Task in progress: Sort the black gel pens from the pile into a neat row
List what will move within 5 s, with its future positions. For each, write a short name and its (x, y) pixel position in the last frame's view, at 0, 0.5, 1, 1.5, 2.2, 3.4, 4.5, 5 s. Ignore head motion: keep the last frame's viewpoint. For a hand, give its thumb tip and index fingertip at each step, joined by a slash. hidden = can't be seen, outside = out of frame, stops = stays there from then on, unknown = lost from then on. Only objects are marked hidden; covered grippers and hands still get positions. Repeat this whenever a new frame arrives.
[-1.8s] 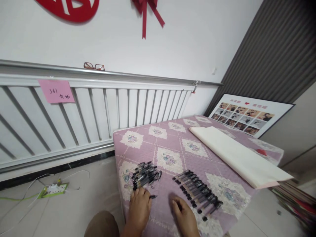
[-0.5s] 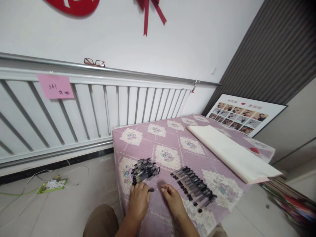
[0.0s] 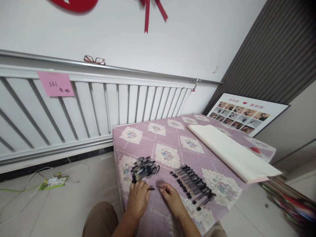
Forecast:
right hand: (160, 188)/(158, 187) (159, 190)/(158, 190) (158, 192)/(158, 193) (158, 192)/(158, 192) (157, 191)/(157, 195) (157, 193)/(155, 191) (160, 190)/(158, 188) (160, 190)/(158, 191)

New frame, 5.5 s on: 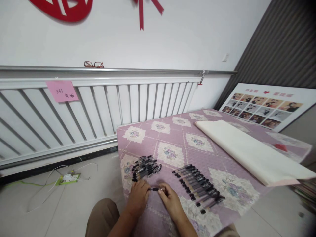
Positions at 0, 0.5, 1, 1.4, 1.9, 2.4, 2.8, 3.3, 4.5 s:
clear pen cap with black clip: hidden hidden hidden hidden hidden hidden (152, 172) (169, 186) (167, 195)
right hand: (159, 189)/(158, 190) (159, 189)/(158, 190) (159, 189)/(158, 190) (160, 188)/(158, 191) (161, 183)/(159, 182) (153, 178)/(150, 175) (154, 178)/(150, 177) (167, 186)/(165, 183) (165, 194)/(161, 190)

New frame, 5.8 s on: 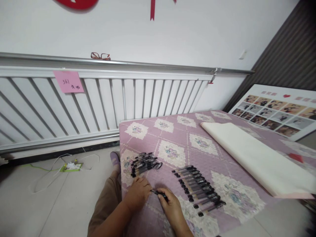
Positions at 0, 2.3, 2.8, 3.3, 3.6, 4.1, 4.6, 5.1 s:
black gel pen: (154, 192) (183, 166) (181, 168) (182, 169) (183, 170) stops
clear pen cap with black clip: (161, 194) (187, 166) (187, 166) (188, 167) stops
left hand: (152, 191)/(151, 191) (181, 168)/(181, 169) (172, 169)/(174, 167) (174, 170)/(175, 172) (175, 171)/(176, 173) (171, 174)/(177, 174) stops

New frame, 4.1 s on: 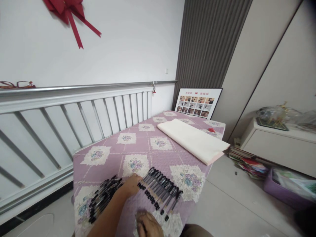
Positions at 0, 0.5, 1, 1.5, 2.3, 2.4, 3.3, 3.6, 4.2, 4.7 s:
black gel pen: hidden hidden hidden hidden hidden hidden (104, 205) (103, 209) (113, 210) (116, 216)
small metal pen tip: hidden hidden hidden hidden hidden hidden (118, 205) (116, 204) (124, 207) (126, 211)
left hand: (136, 187)/(142, 184) (136, 188)/(142, 184) (137, 188)/(143, 182) (124, 211)/(130, 204) (121, 207)/(126, 202) (117, 208)/(122, 201) (102, 212)/(107, 206) (103, 211)/(107, 206) (108, 216)/(113, 212) (112, 220)/(117, 216)
right hand: (143, 225)/(139, 224) (143, 225)/(139, 224) (143, 224)/(139, 225) (141, 221)/(137, 223) (138, 223)/(135, 224) (138, 223)/(135, 223) (125, 211)/(123, 211) (118, 201)/(119, 201) (125, 208)/(123, 205) (125, 209)/(126, 207)

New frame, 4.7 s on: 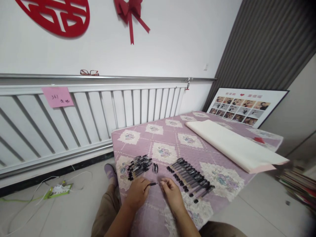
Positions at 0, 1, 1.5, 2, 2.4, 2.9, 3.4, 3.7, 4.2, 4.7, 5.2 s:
right hand: (161, 181)/(160, 181) (157, 185)/(156, 185) (157, 186)/(156, 185) (156, 184)/(156, 189) (156, 183)/(155, 184) (156, 184)/(156, 188) (156, 184)/(155, 187) stops

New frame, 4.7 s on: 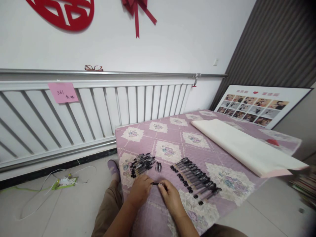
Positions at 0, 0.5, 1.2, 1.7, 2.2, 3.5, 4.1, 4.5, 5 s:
small metal pen tip: (161, 184) (161, 184) (160, 184) hidden hidden (158, 176) (159, 180) (160, 182) hidden
clear pen cap with black clip: (157, 167) (157, 167) (157, 167) (157, 167) (157, 167) (168, 172) (167, 177) (166, 181) (161, 183)
right hand: (160, 184)/(159, 186) (159, 185)/(158, 184) (159, 184)/(158, 184) (161, 182)/(161, 189) (161, 182)/(161, 188) (164, 174)/(165, 174) unknown

